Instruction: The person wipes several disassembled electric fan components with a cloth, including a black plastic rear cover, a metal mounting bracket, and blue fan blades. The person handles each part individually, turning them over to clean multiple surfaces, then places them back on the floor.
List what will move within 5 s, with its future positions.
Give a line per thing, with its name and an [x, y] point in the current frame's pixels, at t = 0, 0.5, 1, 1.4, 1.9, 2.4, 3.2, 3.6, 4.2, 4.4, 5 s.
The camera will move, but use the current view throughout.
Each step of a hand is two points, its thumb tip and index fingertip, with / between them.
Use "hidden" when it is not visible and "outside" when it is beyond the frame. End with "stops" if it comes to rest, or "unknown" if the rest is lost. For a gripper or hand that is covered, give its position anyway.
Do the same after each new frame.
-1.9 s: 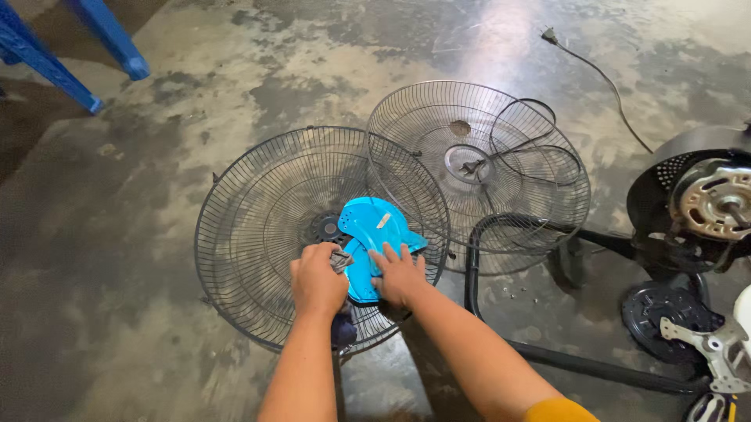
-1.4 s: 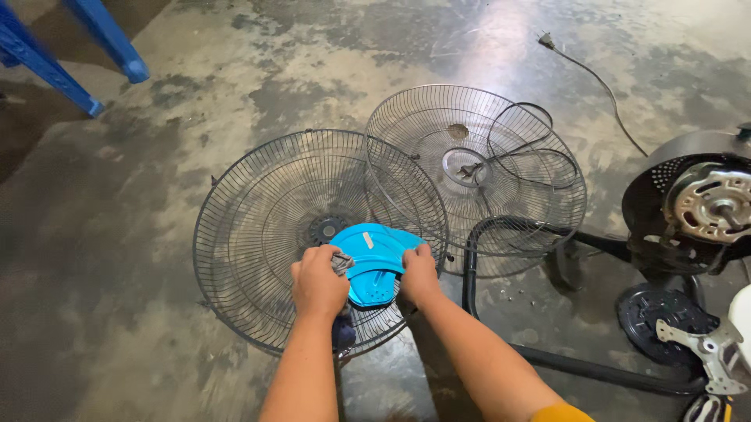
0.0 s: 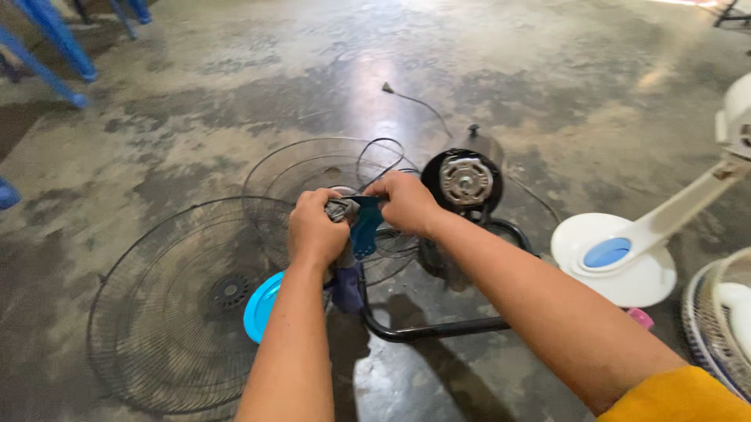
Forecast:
blue fan blade with brown back: [366, 223] [425, 167] [455, 194] [437, 138] [472, 197] [472, 139] [463, 142] [471, 188] [479, 136] [477, 162] [495, 117]
gray and navy cloth: [340, 216] [401, 205] [432, 165] [474, 165] [441, 151] [500, 177] [507, 176] [447, 154] [495, 179] [456, 165] [502, 183]
left hand: [342, 217]/[336, 198] [390, 168]/[380, 161] [444, 158]/[409, 138] [494, 200]/[496, 166] [451, 171]/[461, 135] [496, 203]/[515, 172] [499, 199]/[522, 166] [439, 168]/[457, 129] [479, 198]/[509, 170] [441, 175]/[459, 142] [487, 200]/[522, 180]
right hand: [381, 207]/[367, 194] [453, 200]/[460, 178] [476, 198]/[466, 188] [481, 197]/[470, 179] [489, 214]/[472, 187] [506, 190]/[492, 164] [502, 191]/[490, 171] [501, 205]/[484, 182] [514, 181]/[507, 156] [508, 190]/[498, 166] [525, 164]/[526, 139]

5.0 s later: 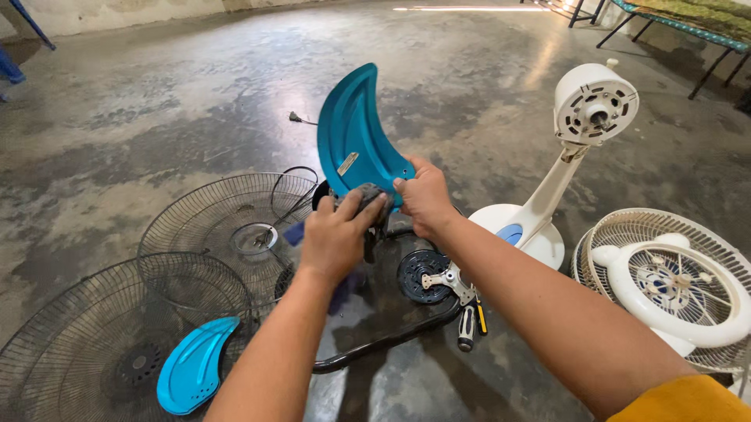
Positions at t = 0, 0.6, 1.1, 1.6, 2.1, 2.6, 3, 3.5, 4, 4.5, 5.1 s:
blue fan blade with brown back: [358, 141] [365, 139] [353, 167] [353, 188] [347, 151] [364, 169] [374, 147] [361, 166] [366, 167] [364, 161] [361, 170]
gray and navy cloth: [368, 203] [371, 203] [331, 202] [312, 206] [329, 214] [328, 204] [373, 185] [324, 190] [344, 199] [358, 196] [326, 198]
left hand: [359, 221]/[384, 197] [378, 224]/[389, 209] [326, 215]/[341, 200] [321, 199]/[301, 185] [318, 187]/[311, 180] [319, 180]/[282, 185] [372, 219]/[380, 199] [320, 209]/[327, 193] [343, 214]/[351, 203] [354, 219]/[364, 196] [322, 217]/[330, 195]
right hand: [393, 180]/[391, 157] [398, 176]/[395, 155] [399, 190]/[391, 171] [395, 202]/[384, 186] [382, 189]/[388, 187] [382, 190]/[381, 191] [391, 173]/[389, 172] [387, 182]/[382, 175] [393, 184]/[390, 180] [387, 183]/[385, 178] [385, 187]/[383, 182]

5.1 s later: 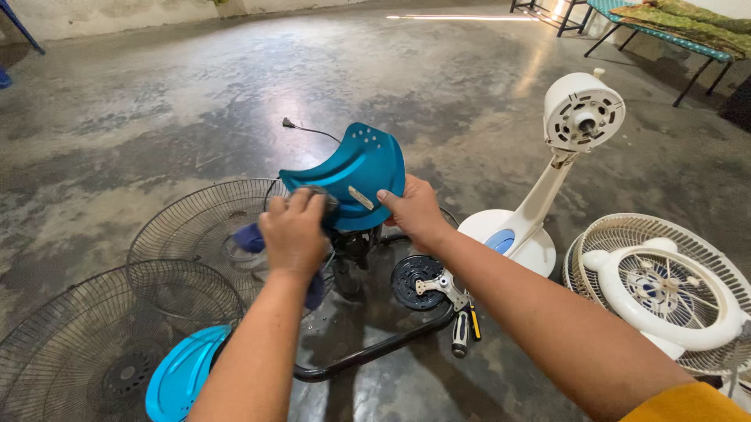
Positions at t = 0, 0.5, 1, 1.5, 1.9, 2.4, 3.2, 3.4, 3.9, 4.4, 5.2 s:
blue fan blade with brown back: [354, 176] [364, 164] [367, 161] [354, 178] [360, 173] [355, 192] [357, 188] [365, 179] [364, 183] [367, 196] [393, 242]
gray and navy cloth: [320, 204] [350, 208] [359, 208] [309, 206] [353, 202] [315, 217] [317, 215] [346, 202] [331, 214] [313, 233] [344, 202]
left hand: [316, 223]/[324, 201] [350, 232]/[361, 218] [362, 231]/[374, 215] [304, 221]/[313, 204] [353, 204]/[359, 184] [310, 225]/[317, 202] [312, 220]/[319, 202] [348, 220]/[358, 201] [321, 221]/[330, 197] [316, 213]/[296, 199] [348, 201]/[323, 172]
right hand: [378, 192]/[376, 187] [388, 184]/[387, 178] [391, 180]/[389, 172] [382, 191]/[379, 186] [371, 207]/[366, 198] [377, 203]/[372, 202] [382, 199]/[378, 194] [382, 201]/[380, 196] [388, 196]/[386, 192] [395, 203]/[392, 192] [382, 211]/[388, 205]

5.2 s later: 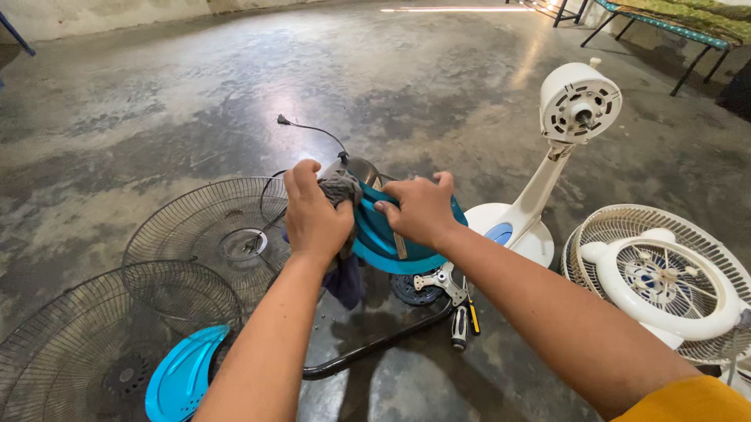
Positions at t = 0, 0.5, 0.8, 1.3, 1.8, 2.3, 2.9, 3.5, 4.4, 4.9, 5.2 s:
blue fan blade with brown back: [390, 237] [385, 230] [379, 238] [380, 230] [375, 226] [382, 174] [379, 161] [344, 178] [340, 189] [309, 148] [335, 208]
gray and navy cloth: [338, 197] [358, 210] [338, 193] [363, 204] [315, 176] [350, 225] [365, 187] [309, 180] [318, 176] [347, 179] [283, 170]
left hand: [343, 195]/[316, 167] [363, 216]/[358, 197] [337, 197]/[332, 176] [364, 212]/[364, 194] [322, 163]/[301, 151] [361, 172]/[347, 164] [365, 198]/[360, 174] [324, 172]/[301, 159] [322, 180]/[307, 154] [348, 183]/[342, 156] [284, 160]/[276, 150]
right hand: [377, 205]/[384, 199] [384, 196]/[385, 199] [376, 210]/[376, 206] [380, 197]/[377, 192] [382, 200]/[381, 198] [396, 166]/[414, 130] [389, 155]/[369, 174] [379, 176]/[365, 171] [371, 188]/[357, 180] [372, 185]/[361, 175] [355, 203]/[341, 197]

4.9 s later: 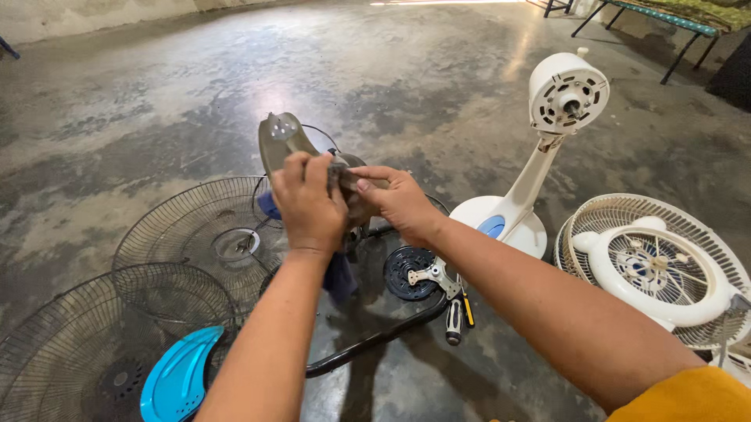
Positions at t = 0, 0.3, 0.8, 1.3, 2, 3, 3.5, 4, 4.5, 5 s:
blue fan blade with brown back: [296, 150] [323, 208] [304, 161] [292, 170] [338, 209] [347, 184] [348, 197] [357, 213] [339, 207] [343, 179]
gray and navy cloth: [334, 179] [270, 172] [341, 186] [338, 193] [296, 202] [350, 190] [344, 185] [343, 181] [290, 183] [352, 203]
left hand: [335, 183]/[328, 156] [271, 163]/[262, 152] [336, 196]/[330, 168] [337, 206]/[331, 180] [296, 185]/[266, 155] [350, 194]/[343, 169] [347, 199]/[345, 176] [346, 185]/[343, 165] [294, 176]/[279, 161] [352, 216]/[345, 189]
right hand: [360, 185]/[349, 175] [343, 203]/[329, 197] [360, 188]/[351, 182] [351, 196]/[342, 189] [364, 203]/[349, 197] [362, 201]/[349, 185] [355, 204]/[346, 190] [356, 205]/[348, 192] [356, 208]/[345, 197] [364, 190]/[352, 181]

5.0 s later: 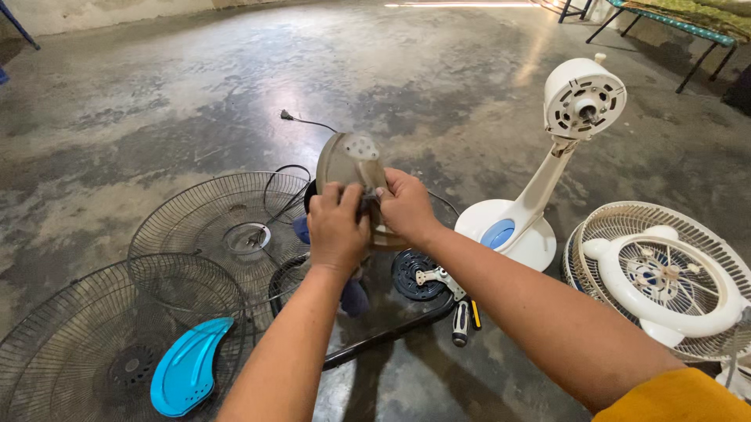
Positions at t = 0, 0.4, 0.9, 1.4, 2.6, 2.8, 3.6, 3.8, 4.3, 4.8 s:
blue fan blade with brown back: [356, 178] [355, 206] [350, 205] [355, 179] [351, 202] [354, 187] [359, 224] [366, 215] [346, 201] [356, 191]
gray and navy cloth: [364, 202] [322, 194] [315, 186] [372, 194] [315, 207] [323, 217] [344, 194] [346, 186] [317, 181] [344, 179]
left hand: [363, 215]/[358, 188] [325, 197]/[314, 176] [317, 184]/[304, 169] [368, 204]/[368, 179] [306, 173]/[292, 167] [323, 186]/[310, 179] [337, 208]/[343, 177] [359, 196]/[338, 164] [312, 167]/[302, 158] [348, 176]/[336, 163]
right hand: [376, 189]/[365, 180] [372, 204]/[364, 193] [365, 204]/[356, 192] [374, 204]/[364, 189] [370, 203]/[361, 189] [377, 192]/[365, 179] [373, 202]/[363, 194] [365, 197]/[353, 185] [358, 202]/[343, 184] [363, 202]/[359, 187]

